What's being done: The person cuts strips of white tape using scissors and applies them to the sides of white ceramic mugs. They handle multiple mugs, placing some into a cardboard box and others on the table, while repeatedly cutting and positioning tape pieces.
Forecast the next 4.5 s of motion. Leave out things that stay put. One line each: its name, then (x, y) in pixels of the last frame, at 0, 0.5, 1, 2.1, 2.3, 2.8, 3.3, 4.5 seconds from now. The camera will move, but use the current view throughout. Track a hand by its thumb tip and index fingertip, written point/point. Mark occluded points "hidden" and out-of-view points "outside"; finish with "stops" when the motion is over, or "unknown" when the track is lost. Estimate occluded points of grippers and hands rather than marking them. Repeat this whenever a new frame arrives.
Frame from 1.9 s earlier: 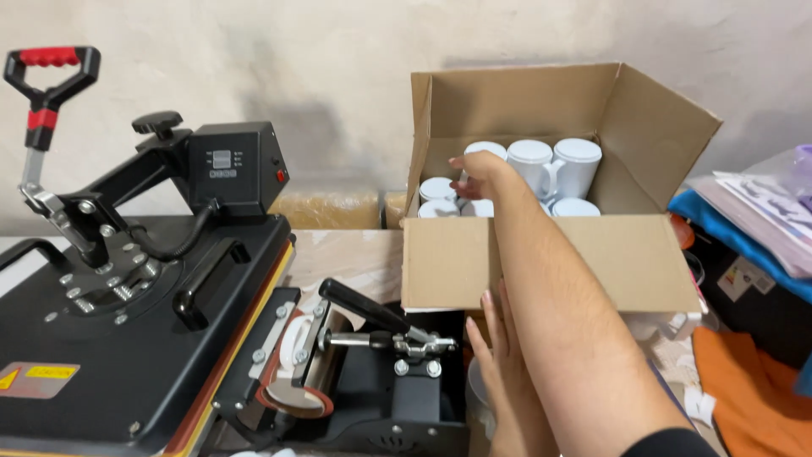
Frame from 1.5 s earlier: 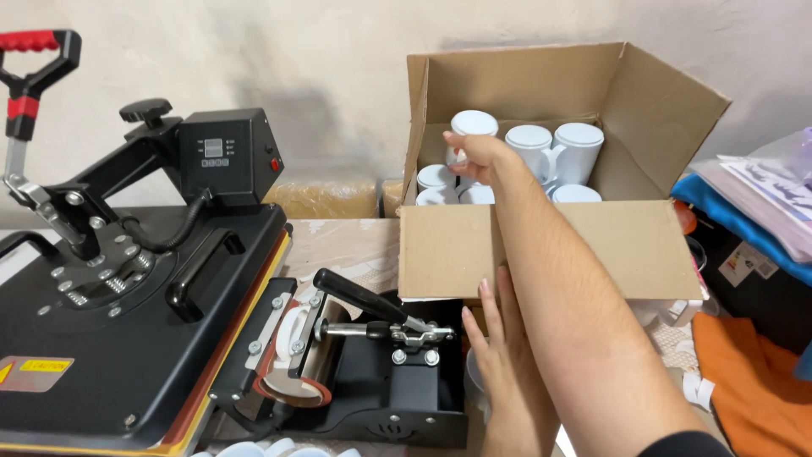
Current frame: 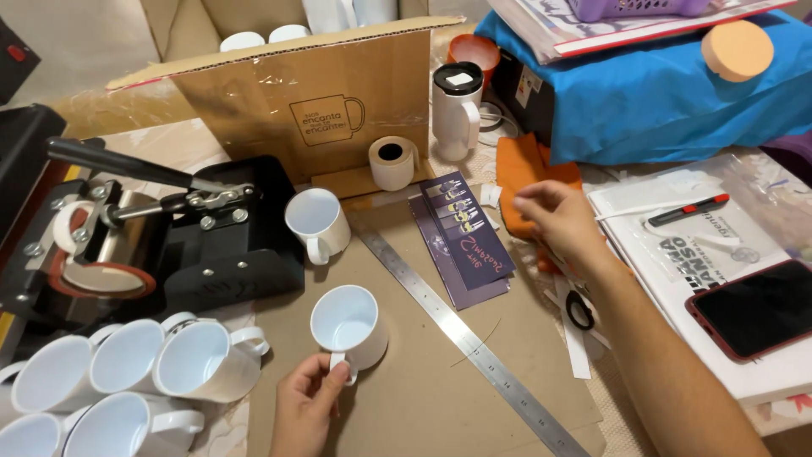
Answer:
white ceramic mug: (349, 328) (366, 324) stops
roll of white tape: (392, 163) (392, 163) (386, 164) (445, 389) (450, 418) (464, 398) (506, 338) (503, 311)
black-handled scissors: (574, 297) (574, 297) (574, 297) (574, 297) (574, 297) (574, 297) (574, 297) (593, 272)
left hand: (344, 364)/(346, 377) (364, 371)/(365, 372) (333, 366)/(344, 366) (393, 444)/(403, 321) outside/(468, 364) (440, 437)/(447, 323) (450, 421)/(430, 390) (461, 406)/(478, 389)
right hand: (514, 203)/(514, 199) (487, 191)/(484, 192) (398, 178)/(395, 138) (508, 402)/(477, 411) (535, 451)/(497, 452) (518, 428)/(493, 421) (526, 370)/(521, 348) (597, 301)/(583, 266)

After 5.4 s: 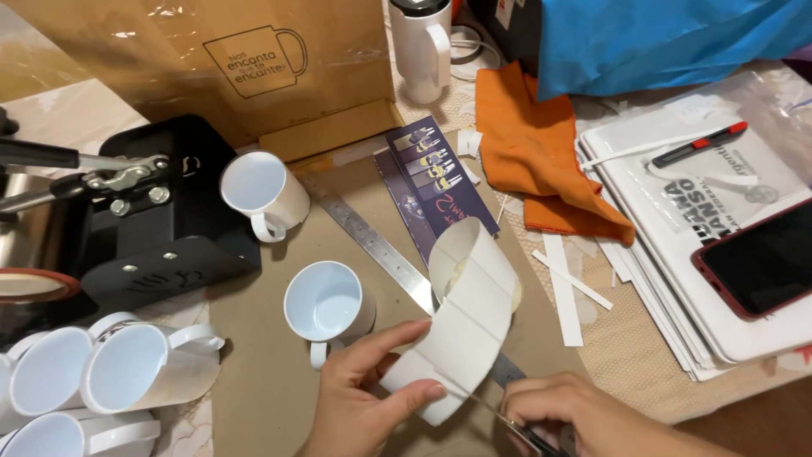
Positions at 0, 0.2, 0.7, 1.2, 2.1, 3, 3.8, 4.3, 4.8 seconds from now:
roll of white tape: (480, 287) (480, 287) (480, 287) (480, 287) (480, 287) (480, 287) (467, 297) (429, 245) (347, 116)
black-handled scissors: (507, 420) (491, 414) (483, 416) (479, 410) (482, 412) (585, 256) hidden hidden hidden
piece of white tape: hidden hidden hidden hidden (422, 399) (368, 387) (367, 387) (347, 383) (323, 366)
left hand: (443, 387)/(425, 327) (444, 392)/(425, 330) (446, 398)/(428, 336) (446, 399)/(425, 333) (445, 400)/(434, 341) (384, 393)/(364, 359) (369, 388)/(361, 371) (368, 386)/(322, 345) (321, 370)/(315, 365)
right hand: (508, 454)/(534, 452) (498, 456)/(525, 452) (492, 456)/(522, 449) (497, 451)/(521, 450) (498, 448)/(518, 447) (601, 300)/(596, 247) (497, 327)/(481, 293) (436, 295)/(459, 271) (335, 151)/(350, 114)

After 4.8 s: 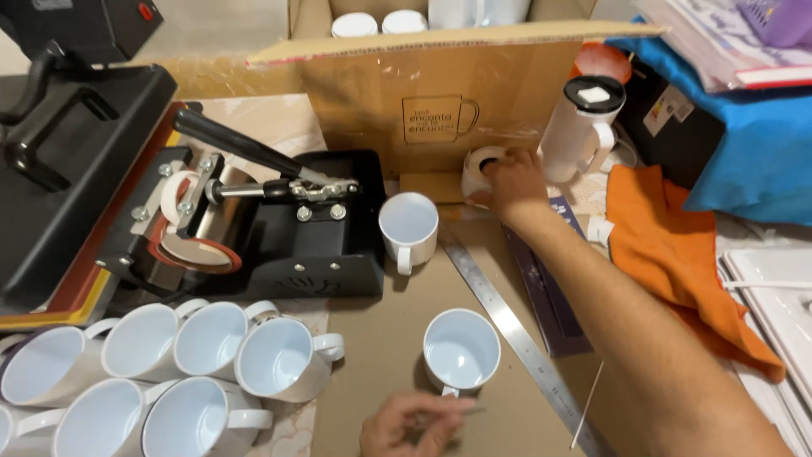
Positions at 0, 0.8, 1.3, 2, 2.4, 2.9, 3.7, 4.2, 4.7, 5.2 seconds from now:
white ceramic mug: (461, 352) (459, 323) (455, 286) stops
black-handled scissors: hidden (707, 421) (680, 379) (703, 395) outside (450, 433) (454, 426) stops
piece of white tape: (457, 410) (422, 392) (425, 400) (427, 393) (426, 395) (415, 394) (419, 392) (418, 393) (418, 386) (412, 378)
left hand: (456, 414)/(448, 406) (417, 395)/(412, 379) (438, 416)/(429, 400) (430, 404)/(425, 387) (421, 397)/(420, 399) (412, 395)/(401, 409) (417, 397)/(405, 411) (418, 393)/(406, 410) (406, 385)/(407, 383) (404, 384)/(400, 396)
right hand: (467, 204)/(488, 175) (464, 365)/(447, 272) (674, 394)/(667, 359) (733, 434)/(717, 369) outside outside outside outside outside outside

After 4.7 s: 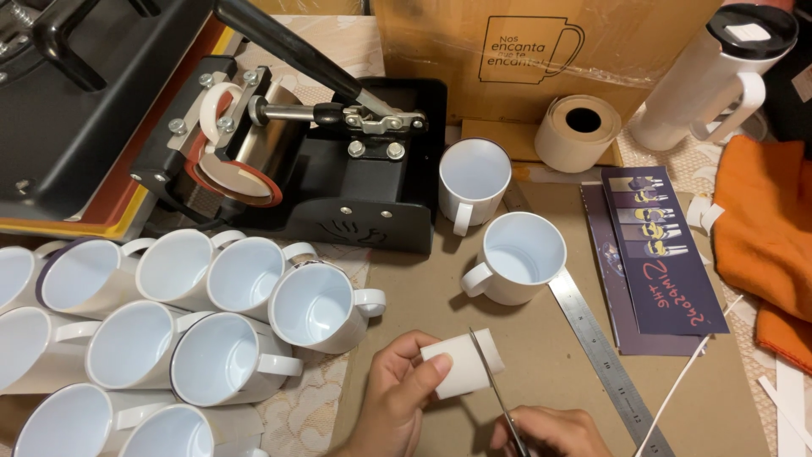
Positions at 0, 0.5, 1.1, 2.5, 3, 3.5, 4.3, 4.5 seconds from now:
piece of white tape: (461, 363) (455, 354) (466, 366) (473, 369) (470, 367) (466, 367) (476, 372) (474, 371)
left hand: (447, 361)/(447, 358) (445, 359)/(439, 371) (458, 370)/(448, 383) (462, 374)/(456, 384) (462, 374)/(453, 380) (455, 373)/(451, 375) (466, 380)/(471, 375) (467, 379)/(470, 375)

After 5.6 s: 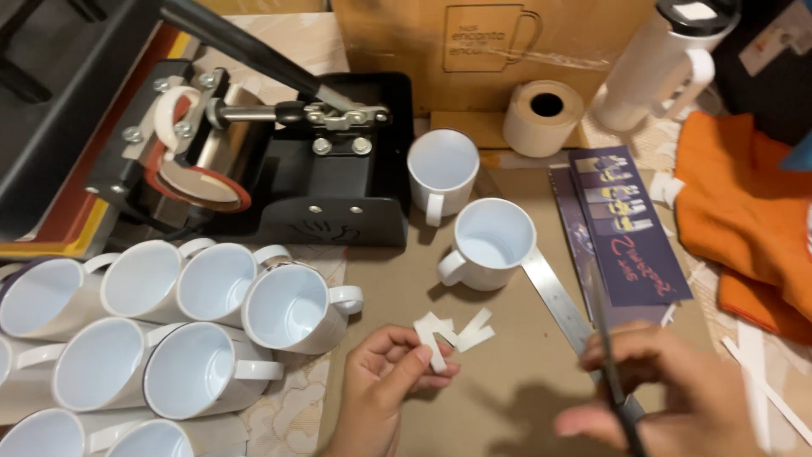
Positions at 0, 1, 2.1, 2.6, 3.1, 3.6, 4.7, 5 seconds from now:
black-handled scissors: (612, 374) (741, 380) stops
piece of white tape: (430, 347) (504, 356) (513, 369) (502, 375) (498, 402) (505, 401) (799, 101) (563, 380)
left hand: (430, 348)/(426, 347) (493, 372)/(486, 339) (489, 386)/(493, 387) (487, 387)/(489, 392) (491, 394)/(491, 403) (479, 392)/(482, 396) (488, 374)/(488, 377) (490, 362)/(496, 359)
right hand: (564, 434)/(588, 358) (560, 386)/(570, 322) (508, 377)/(508, 353) (504, 382)/(506, 361) (534, 404)/(509, 397) (537, 429)/(543, 423) (726, 188)/(781, 143) (625, 373)/(592, 377)

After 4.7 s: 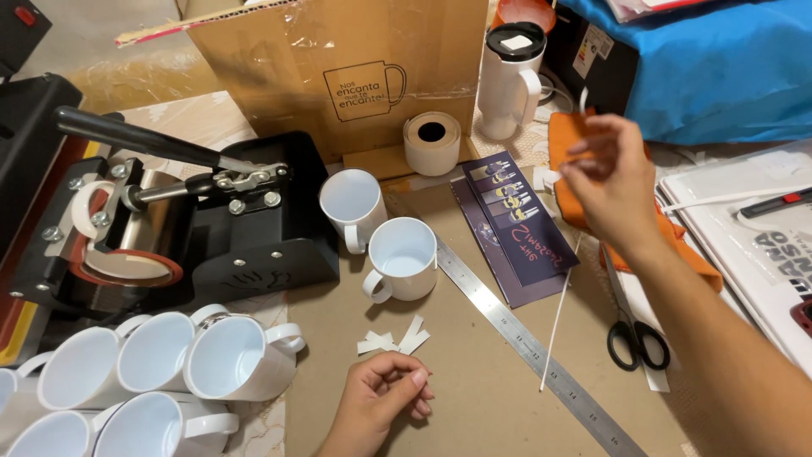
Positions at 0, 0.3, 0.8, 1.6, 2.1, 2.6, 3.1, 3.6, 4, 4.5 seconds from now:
black-handled scissors: (631, 322) (631, 322) (631, 322) (628, 321) (642, 319) (464, 410) (441, 390) (442, 392) (443, 394) (438, 428)
piece of white tape: (584, 100) (475, 358) (439, 366) (426, 354) (427, 353) (402, 346) (387, 336) (393, 336) (392, 337) (378, 319)
left hand: (424, 374)/(426, 378) (417, 361)/(425, 358) (408, 365)/(419, 363) (407, 368)/(408, 360) (405, 366)/(416, 359) (382, 359)/(384, 357) (368, 349)/(367, 356) (373, 351)/(372, 356) (369, 351)/(371, 355) (349, 350)/(345, 325)
right hand: (562, 172)/(586, 132) (518, 338)/(498, 350) (482, 363)/(466, 364) (623, 355)/(640, 325) (652, 349)/(652, 310) (466, 456)/(488, 432) (427, 444)/(456, 424) (428, 446)/(459, 426) (430, 444)/(462, 427) (469, 445)/(476, 443)

